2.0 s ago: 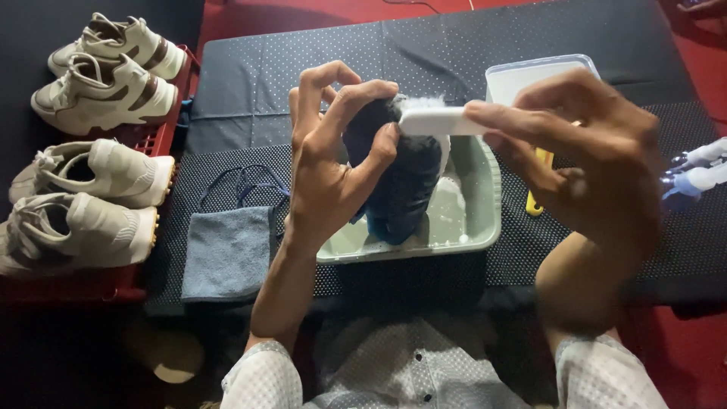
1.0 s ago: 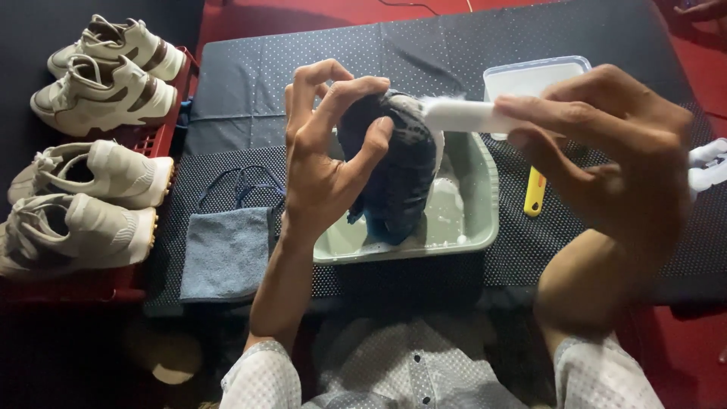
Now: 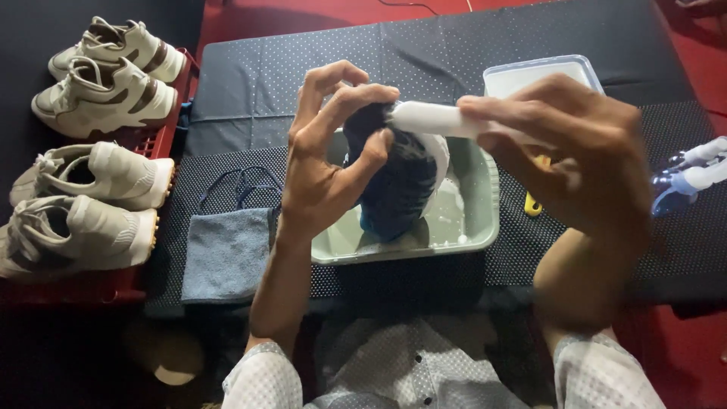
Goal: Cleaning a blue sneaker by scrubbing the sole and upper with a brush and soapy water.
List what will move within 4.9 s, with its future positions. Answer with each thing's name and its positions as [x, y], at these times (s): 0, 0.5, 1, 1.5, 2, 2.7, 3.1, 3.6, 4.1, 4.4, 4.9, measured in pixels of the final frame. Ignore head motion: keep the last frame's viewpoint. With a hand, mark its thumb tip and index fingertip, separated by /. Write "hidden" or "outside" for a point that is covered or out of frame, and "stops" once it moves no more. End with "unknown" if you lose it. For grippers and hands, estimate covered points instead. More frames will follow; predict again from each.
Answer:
dark blue sneaker with white midsole: [400, 173] [402, 172] [402, 172] [400, 170] [400, 173] [388, 165] stops
white scrubbing brush: [475, 123] [480, 120] [481, 120] [476, 124] [492, 131] [496, 150] [496, 161] [492, 139] [485, 138] [461, 156] [466, 151]
left hand: [387, 132]/[393, 97] [393, 140]/[396, 102] [390, 136]/[396, 99] [395, 138]/[399, 102] [388, 141]/[391, 104] [368, 130]/[381, 93] [366, 133]/[381, 97] [379, 140]/[392, 101] [374, 137]/[382, 91] [370, 145]/[386, 97] [366, 151]/[390, 102]
right hand: [485, 133]/[474, 105] [488, 131]/[476, 100] [488, 131]/[475, 102] [474, 130]/[473, 105] [493, 141]/[485, 112] [506, 168]/[488, 138] [509, 180]/[489, 153] [485, 157]/[484, 124] [482, 156]/[481, 125] [458, 173]/[454, 148] [468, 165]/[458, 140]

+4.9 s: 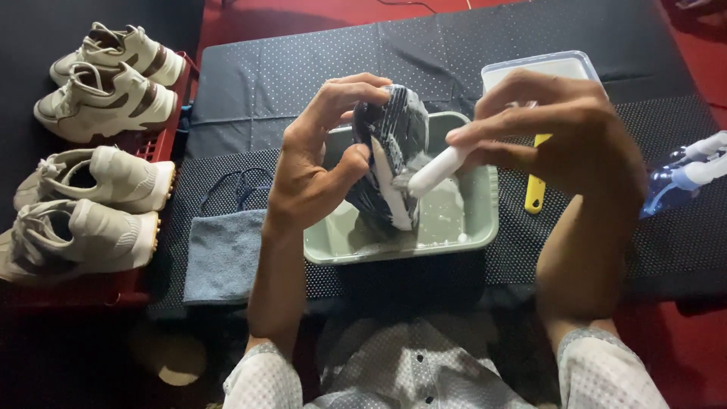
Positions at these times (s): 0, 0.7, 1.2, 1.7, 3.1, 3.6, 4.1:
dark blue sneaker with white midsole: [387, 159] [392, 161] [392, 160] [396, 164] stops
white scrubbing brush: [463, 149] [490, 146] [475, 165] [475, 161] [501, 126] [492, 138] [487, 140]
left hand: [362, 150]/[386, 101] [368, 152]/[392, 104] [365, 151]/[389, 102] [383, 156]/[397, 108] [381, 172]/[396, 118] [381, 168]/[398, 116] [390, 172]/[402, 120]
right hand: [466, 163]/[456, 138] [484, 167]/[483, 132] [475, 186]/[468, 156] [476, 182]/[470, 147] [498, 135]/[502, 111] [484, 148]/[485, 121] [481, 154]/[484, 128]

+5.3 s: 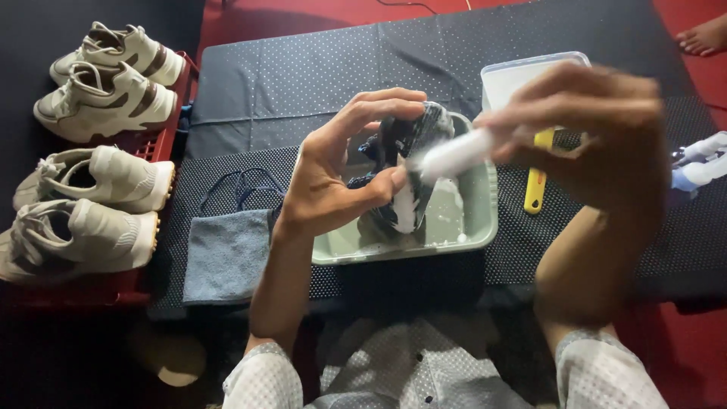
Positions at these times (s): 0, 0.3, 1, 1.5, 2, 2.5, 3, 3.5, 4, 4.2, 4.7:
white scrubbing brush: [488, 141] [521, 84] [509, 85] [511, 114] [496, 151] [494, 127] [508, 93] [492, 110] [483, 120] [499, 82] [486, 93]
left hand: [406, 171]/[417, 114] [402, 168]/[414, 109] [415, 173]/[415, 97] [423, 171]/[424, 100] [423, 181]/[424, 101] [419, 178]/[420, 101] [427, 185]/[417, 100] [417, 176]/[417, 98] [407, 176]/[414, 100] [415, 175]/[412, 100] [412, 174]/[402, 96]
right hand: [489, 155]/[486, 123] [514, 93]/[520, 65] [507, 100]/[515, 64] [510, 134]/[515, 91] [492, 168]/[490, 134] [500, 145]/[497, 104] [501, 100]/[519, 89] [488, 120]/[505, 95] [491, 133]/[483, 97] [507, 97]/[504, 59] [500, 110]/[492, 73]

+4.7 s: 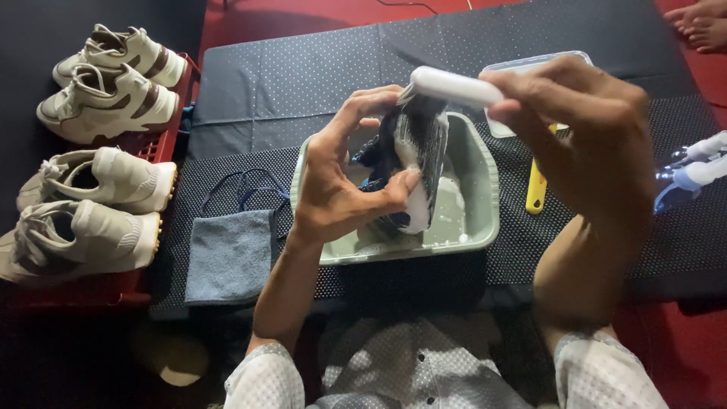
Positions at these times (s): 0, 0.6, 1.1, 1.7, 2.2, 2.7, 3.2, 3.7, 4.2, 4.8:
dark blue sneaker with white midsole: [406, 166] [403, 167] [398, 163] [396, 161] [390, 159] [386, 155] [385, 154] [389, 158] [394, 160] [400, 166]
white scrubbing brush: [485, 94] [469, 148] [489, 143] [479, 114] [449, 124] [444, 155] [449, 165] [468, 89] [467, 71] [479, 129]
left hand: [411, 176]/[401, 99] [400, 177]/[405, 101] [401, 170]/[399, 95] [399, 158]/[393, 91] [386, 149]/[379, 84] [381, 147]/[373, 79] [380, 145]/[369, 69] [384, 154]/[378, 84] [394, 161]/[385, 87] [417, 176]/[388, 84]
right hand: [499, 111]/[491, 75] [490, 164]/[464, 138] [513, 175]/[487, 137] [489, 138]/[479, 123] [460, 143]/[447, 120] [453, 169]/[435, 147] [469, 182]/[440, 161] [485, 106]/[475, 70] [492, 74]/[481, 47] [500, 136]/[479, 112]

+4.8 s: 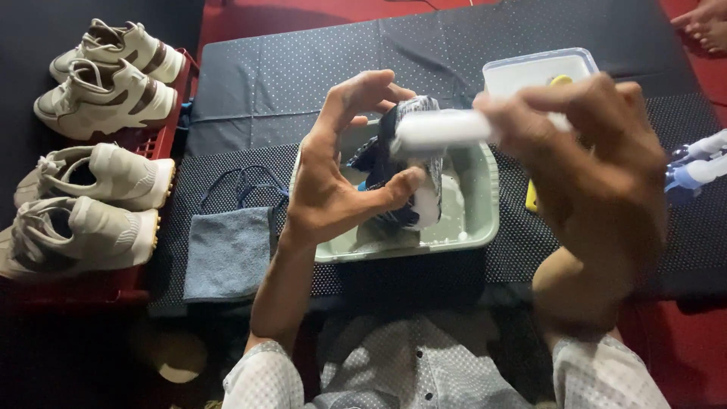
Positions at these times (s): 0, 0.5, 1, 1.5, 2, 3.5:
white scrubbing brush: [482, 126] [499, 129] [515, 70] [529, 90] [529, 95] [474, 127]
left hand: [419, 173]/[390, 80] [424, 181]/[391, 85] [417, 168]/[379, 74] [407, 146]/[372, 86] [411, 149]/[379, 90] [410, 169]/[387, 99]
right hand: [503, 134]/[483, 109] [535, 118]/[505, 114] [532, 79]/[517, 51] [512, 95]/[522, 83] [514, 95]/[524, 96] [491, 145]/[487, 126]

